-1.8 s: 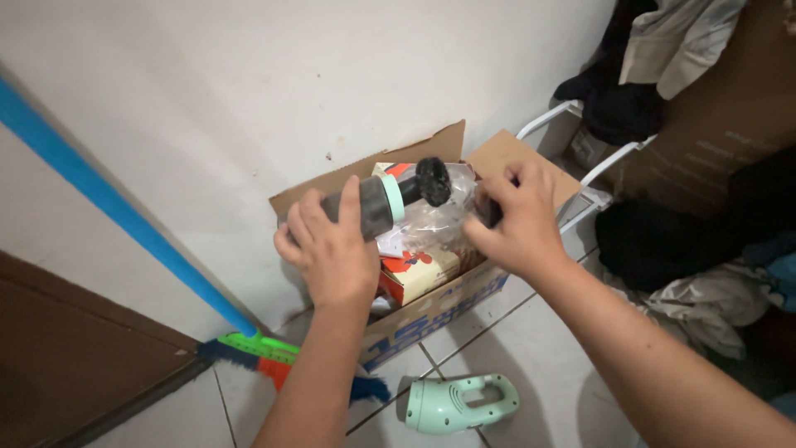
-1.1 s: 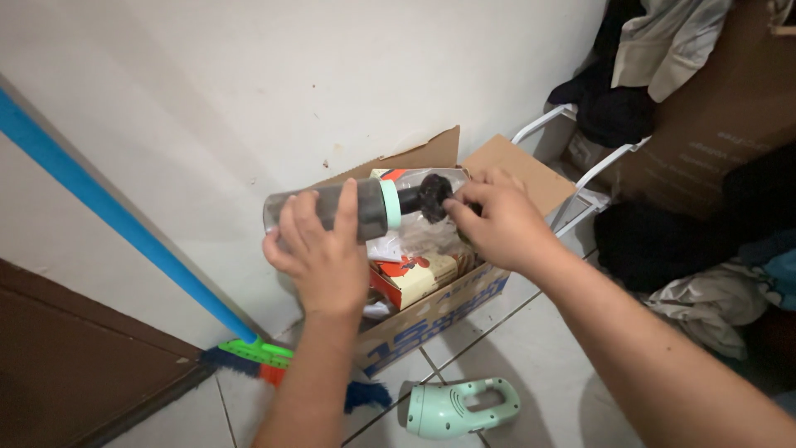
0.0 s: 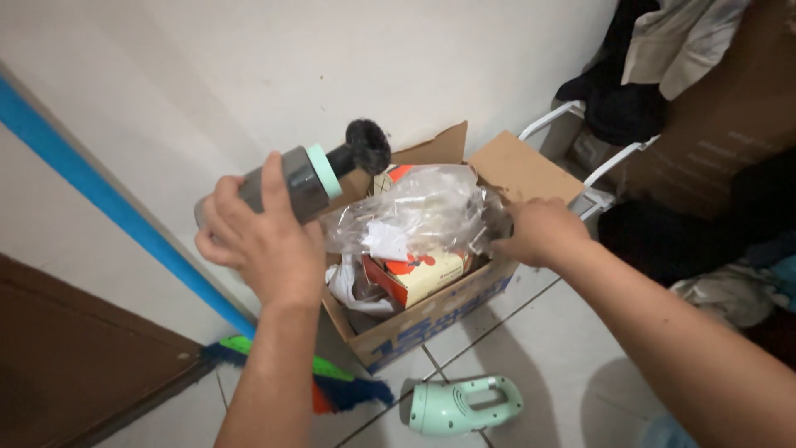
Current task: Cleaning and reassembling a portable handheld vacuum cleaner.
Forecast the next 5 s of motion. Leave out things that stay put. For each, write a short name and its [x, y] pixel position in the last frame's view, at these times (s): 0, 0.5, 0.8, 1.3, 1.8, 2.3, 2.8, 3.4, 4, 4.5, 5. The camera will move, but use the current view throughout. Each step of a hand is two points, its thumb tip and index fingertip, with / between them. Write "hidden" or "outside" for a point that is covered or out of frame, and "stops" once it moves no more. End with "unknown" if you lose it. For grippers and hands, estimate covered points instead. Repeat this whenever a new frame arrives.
clear dust canister with black brush nozzle: [276, 190] [325, 195] [312, 190] [312, 192] [320, 194] [362, 208] [396, 231] [396, 231] [379, 233] [388, 243] [380, 236]
small pleated filter with black rim: hidden hidden [518, 230] [481, 246] [500, 245] [492, 217] [466, 204] [433, 194] [406, 191] [416, 206] [414, 198]
left hand: [311, 222]/[279, 159] [349, 229]/[329, 172] [342, 226]/[319, 164] [342, 226]/[321, 159] [352, 232]/[332, 170] [379, 240]/[345, 175] [393, 213]/[406, 183] [383, 213]/[409, 204] [336, 204]/[387, 197] [353, 208]/[408, 213] [343, 208]/[389, 204]
right hand: [493, 251]/[509, 221] [492, 247]/[488, 238] [493, 241]/[505, 222] [433, 242]/[440, 218] [457, 228]/[454, 216] [508, 170]/[495, 187] [498, 160]/[484, 175] [432, 149]/[428, 153] [462, 228]/[427, 184] [435, 224]/[426, 201] [476, 209]/[467, 187]

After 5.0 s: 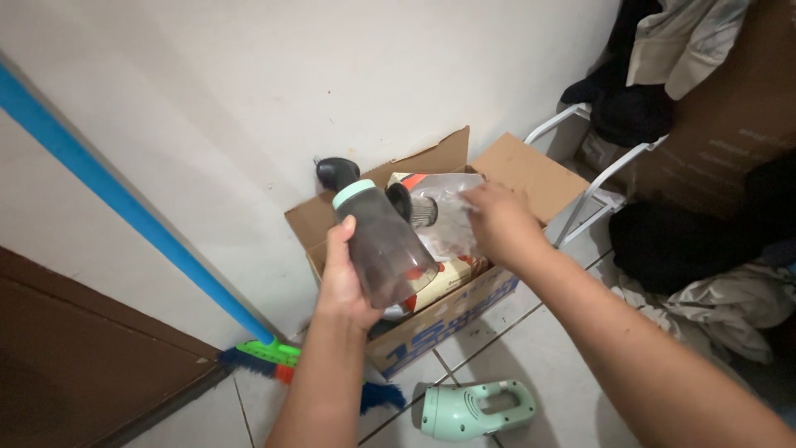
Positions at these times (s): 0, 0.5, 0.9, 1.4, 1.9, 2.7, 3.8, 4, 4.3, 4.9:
clear dust canister with black brush nozzle: [382, 244] [387, 245] [389, 248] [385, 241] [412, 248] [396, 214] [399, 207] [397, 207] [407, 210] [412, 209]
small pleated filter with black rim: [412, 207] [416, 206] [418, 211] [417, 207] [437, 211] [468, 201] [437, 205] [432, 206] [426, 214] [424, 216]
left hand: [346, 219]/[388, 214] [348, 219]/[394, 220] [351, 220]/[394, 222] [352, 215]/[392, 214] [404, 232]/[415, 223] [391, 218]/[382, 207] [381, 218]/[398, 200] [385, 217]/[397, 200] [397, 221]/[404, 203] [406, 221]/[405, 197]
right hand: [470, 215]/[459, 195] [431, 234]/[433, 196] [443, 216]/[445, 210] [456, 235]/[436, 173] [434, 241]/[429, 209] [482, 196]/[461, 202] [468, 231]/[444, 227] [461, 233]/[441, 229] [459, 239]/[437, 222] [454, 242]/[432, 229]

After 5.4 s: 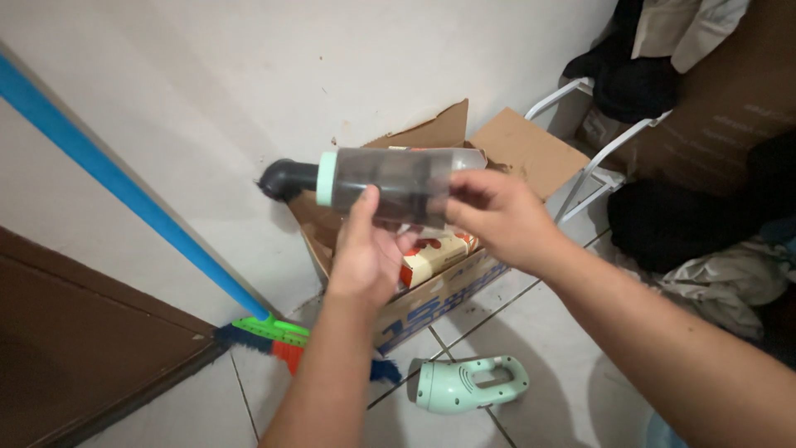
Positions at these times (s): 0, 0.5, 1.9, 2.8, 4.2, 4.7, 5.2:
clear dust canister with black brush nozzle: [386, 185] [384, 187] [358, 165] [387, 159] [371, 159] [350, 150] [349, 153]
small pleated filter with black rim: [405, 192] [402, 195] [382, 170] hidden hidden hidden hidden
mint green vacuum motor body with handle: [463, 385] [462, 385] [532, 196] [519, 179] [492, 198] [473, 185] [474, 186]
left hand: [371, 189]/[395, 174] [371, 195]/[392, 183] [340, 167]/[374, 147] [370, 162]/[383, 142] [362, 167]/[376, 145] [326, 142]/[350, 130] [336, 136]/[346, 131]
right hand: [443, 209]/[434, 196] [500, 407]/[485, 374] [552, 239]/[574, 238] [518, 231]/[529, 215] [492, 239]/[512, 246] [460, 245]/[491, 218] [458, 248]/[509, 201]

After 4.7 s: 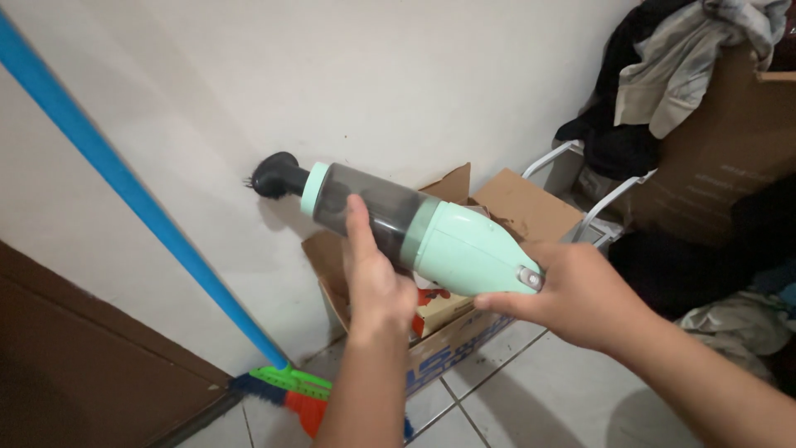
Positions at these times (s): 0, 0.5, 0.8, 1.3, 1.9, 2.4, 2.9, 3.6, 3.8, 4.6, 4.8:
clear dust canister with black brush nozzle: [369, 212] [369, 215] [368, 213] [370, 202] [379, 206] [375, 206] [385, 207] [377, 207] [372, 203] [412, 192] [405, 192]
mint green vacuum motor body with handle: [485, 258] [484, 258] [487, 257] [491, 257] [495, 268] [491, 254] [498, 275] [495, 263] [523, 260] [564, 269] [556, 260]
left hand: [348, 207]/[369, 193] [358, 202]/[366, 194] [362, 205]/[363, 188] [361, 208]/[382, 185] [376, 216]/[383, 188] [377, 208]/[368, 182] [386, 216]/[382, 185] [357, 194]/[359, 178] [340, 185]/[360, 170] [371, 197]/[388, 159] [383, 190]/[382, 166]
right hand: [473, 304]/[501, 276] [470, 306]/[517, 260] [475, 311]/[517, 261] [474, 306]/[509, 282] [479, 310]/[508, 294] [476, 304]/[521, 274] [481, 301]/[506, 313] [490, 298]/[521, 295] [543, 267]/[553, 298] [621, 236]/[575, 290] [609, 232]/[568, 286]

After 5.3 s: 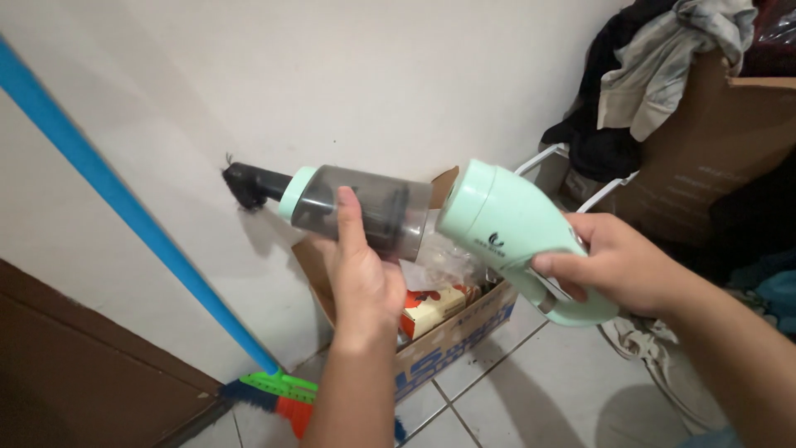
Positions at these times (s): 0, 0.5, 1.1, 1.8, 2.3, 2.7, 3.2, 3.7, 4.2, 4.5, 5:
clear dust canister with black brush nozzle: [358, 209] [376, 204] [387, 208] [374, 210] [382, 204] [387, 207] [368, 165] [374, 185] [367, 201] [399, 204] [382, 235]
mint green vacuum motor body with handle: [520, 234] [516, 244] [513, 249] [496, 240] [504, 242] [506, 251] [491, 252] [491, 257] [481, 278] [510, 280] [498, 267]
left hand: [341, 198]/[327, 184] [361, 199]/[352, 180] [380, 195]/[349, 184] [374, 191]/[352, 180] [374, 193]/[372, 173] [381, 202]/[388, 179] [368, 202]/[410, 174] [356, 192]/[388, 170] [330, 204]/[388, 179] [332, 196]/[378, 170] [239, 165]/[268, 174]
right hand: [540, 266]/[530, 258] [527, 269]/[523, 243] [516, 279]/[519, 252] [491, 284]/[516, 196] [499, 300]/[530, 200] [494, 302]/[515, 207] [523, 237]/[499, 279] [517, 241]/[501, 279] [487, 338]/[458, 281] [519, 279]/[498, 295] [486, 318]/[489, 229]

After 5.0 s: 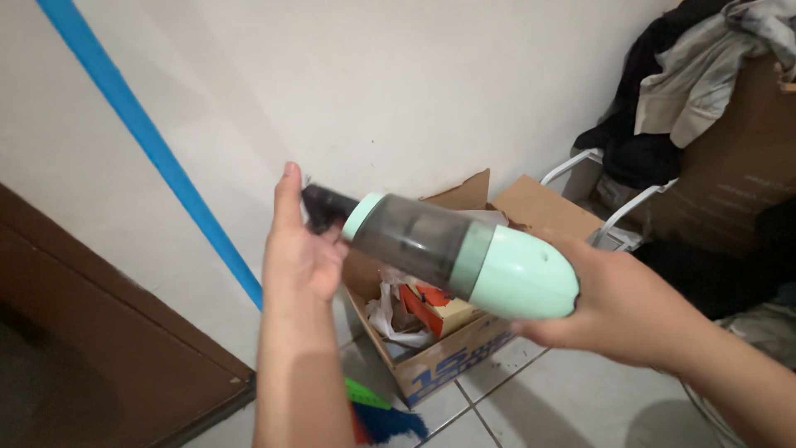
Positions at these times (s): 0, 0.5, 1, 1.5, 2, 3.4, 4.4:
clear dust canister with black brush nozzle: [414, 241] [406, 256] [403, 261] [417, 252] [413, 263] [442, 203] [624, 378]
mint green vacuum motor body with handle: [529, 277] [521, 291] [528, 322] [538, 302] [528, 314] [543, 271] [636, 440]
left hand: [285, 170]/[308, 180] [310, 193]/[320, 201] [300, 197]/[306, 198] [321, 187]/[343, 199] [318, 201]/[334, 208] [414, 196]/[454, 188] [622, 430]/[612, 417]
right hand: [516, 327]/[521, 240] [506, 346]/[513, 250] [529, 322]/[515, 340] [528, 323]/[521, 300] [511, 314]/[510, 315] [562, 296]/[539, 251] outside/[673, 442]

